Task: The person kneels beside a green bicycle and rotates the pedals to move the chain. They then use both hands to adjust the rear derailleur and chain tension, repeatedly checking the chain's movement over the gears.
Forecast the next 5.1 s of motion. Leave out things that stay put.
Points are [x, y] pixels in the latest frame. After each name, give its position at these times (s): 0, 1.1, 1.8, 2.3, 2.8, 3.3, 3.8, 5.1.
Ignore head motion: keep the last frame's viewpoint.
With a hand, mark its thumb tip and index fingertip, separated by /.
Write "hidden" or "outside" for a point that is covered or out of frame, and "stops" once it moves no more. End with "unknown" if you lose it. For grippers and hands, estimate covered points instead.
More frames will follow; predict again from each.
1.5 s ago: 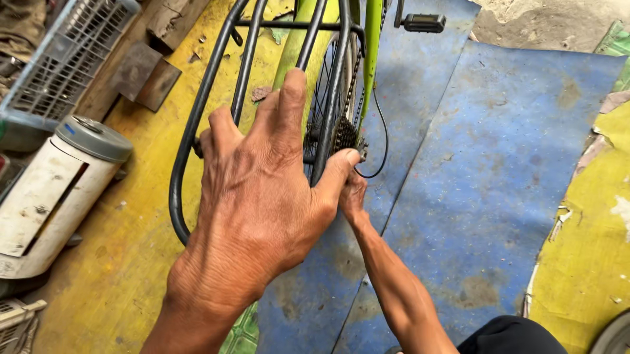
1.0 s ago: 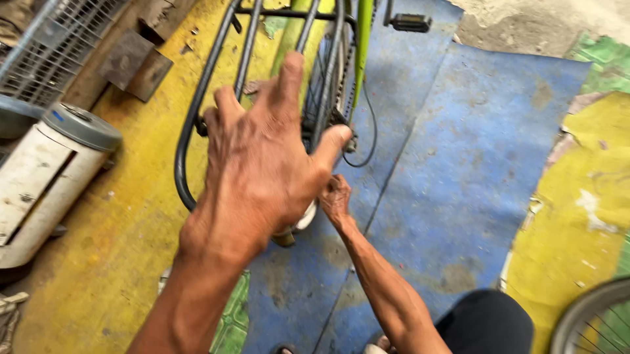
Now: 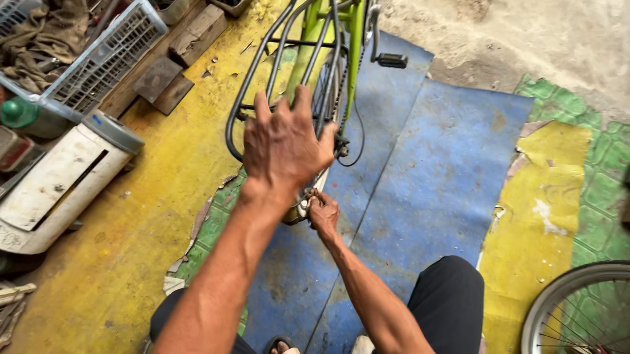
small dirty brown rag: [313, 202] [318, 206] hidden hidden hidden hidden [313, 220] [305, 210]
left hand: [332, 129]/[301, 93] [329, 130]/[306, 123] [333, 133]/[311, 120] [333, 135]/[309, 121] [334, 135]/[310, 121] [334, 132]/[309, 123] [332, 131]/[309, 121] [325, 125]/[300, 118]
right hand: [312, 190]/[310, 185] [319, 201]/[319, 196] [318, 183]/[320, 185] [314, 173]/[320, 176] [308, 175]/[314, 178] [312, 192]/[317, 195] [313, 204]/[311, 207] [306, 190]/[302, 198]

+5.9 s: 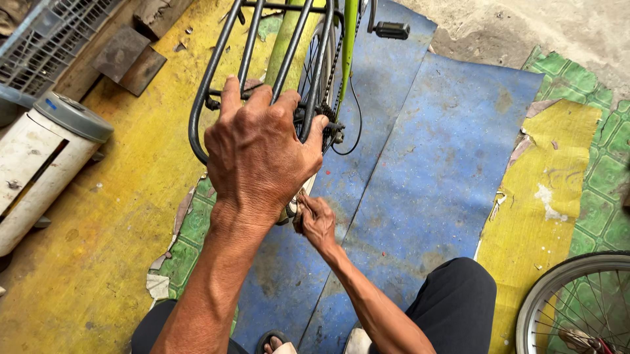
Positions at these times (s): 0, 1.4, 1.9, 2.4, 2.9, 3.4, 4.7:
small dirty brown rag: [298, 214] [308, 195] hidden hidden hidden [296, 216] [309, 200]
right hand: [302, 203]/[300, 193] [312, 181]/[310, 180] [305, 174]/[307, 168] [306, 161]/[311, 157] [303, 159]/[305, 157] [300, 195]/[299, 186] [309, 185]/[303, 179]

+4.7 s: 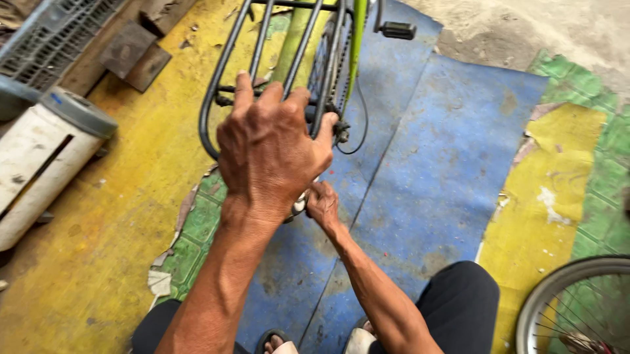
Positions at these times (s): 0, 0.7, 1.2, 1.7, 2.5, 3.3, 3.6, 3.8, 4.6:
small dirty brown rag: [311, 200] [310, 202] [310, 198] [311, 200] hidden hidden [309, 209] [302, 215] [306, 207]
right hand: [311, 185]/[305, 179] [311, 190]/[308, 184] [312, 185]/[308, 178] [313, 185]/[311, 182] [308, 169]/[313, 163] [313, 159]/[315, 162] [307, 185]/[302, 189] [306, 192]/[306, 186] [312, 200]/[308, 189]

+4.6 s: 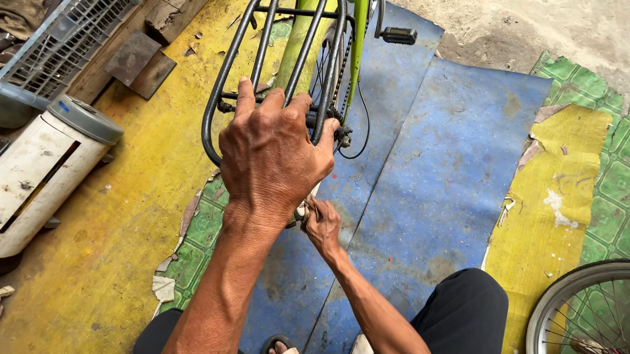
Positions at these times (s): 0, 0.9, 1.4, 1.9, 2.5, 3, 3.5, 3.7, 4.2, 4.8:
right hand: [314, 205]/[310, 194] [313, 193]/[311, 187] [313, 182]/[317, 183] [308, 175]/[316, 167] [304, 168]/[311, 161] [314, 192]/[314, 188] [313, 178]/[315, 176] [314, 180]/[315, 179] [307, 177]/[313, 171] [313, 167]/[313, 166]

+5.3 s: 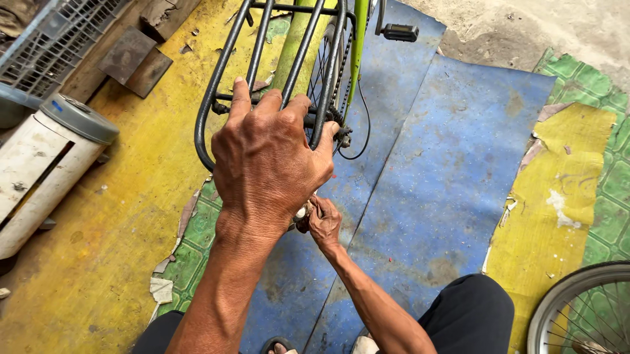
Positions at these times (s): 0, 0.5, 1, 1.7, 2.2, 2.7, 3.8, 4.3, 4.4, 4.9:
small dirty brown rag: [305, 217] [311, 215] [315, 207] hidden hidden [311, 211] hidden hidden hidden [313, 216]
right hand: [312, 200]/[311, 192] [317, 200]/[313, 189] [314, 186]/[314, 179] [311, 167]/[310, 163] [311, 176]/[307, 174] [312, 192]/[316, 185] [308, 170]/[315, 165] [311, 162]/[314, 159] [308, 164]/[313, 160] [307, 184]/[308, 182]

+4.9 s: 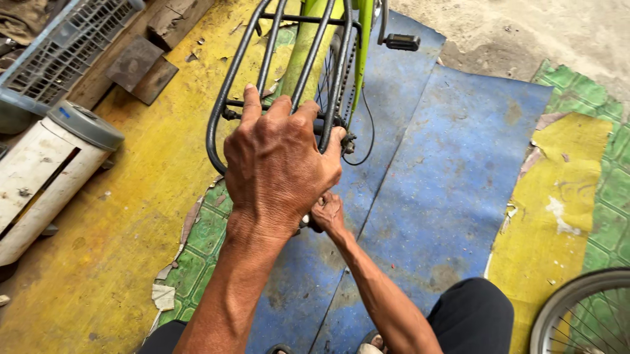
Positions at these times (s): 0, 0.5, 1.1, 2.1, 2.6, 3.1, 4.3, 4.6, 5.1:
small dirty brown rag: [315, 222] [318, 212] [318, 214] [318, 221] [319, 217] [321, 211] [320, 216] [315, 219] [319, 214]
right hand: [309, 191]/[310, 189] [315, 186]/[319, 189] [319, 186]/[322, 187] [314, 191]/[316, 191] [306, 185]/[318, 181] [312, 176]/[318, 179] [318, 186]/[320, 188] [315, 189]/[320, 191] [318, 182]/[323, 184]

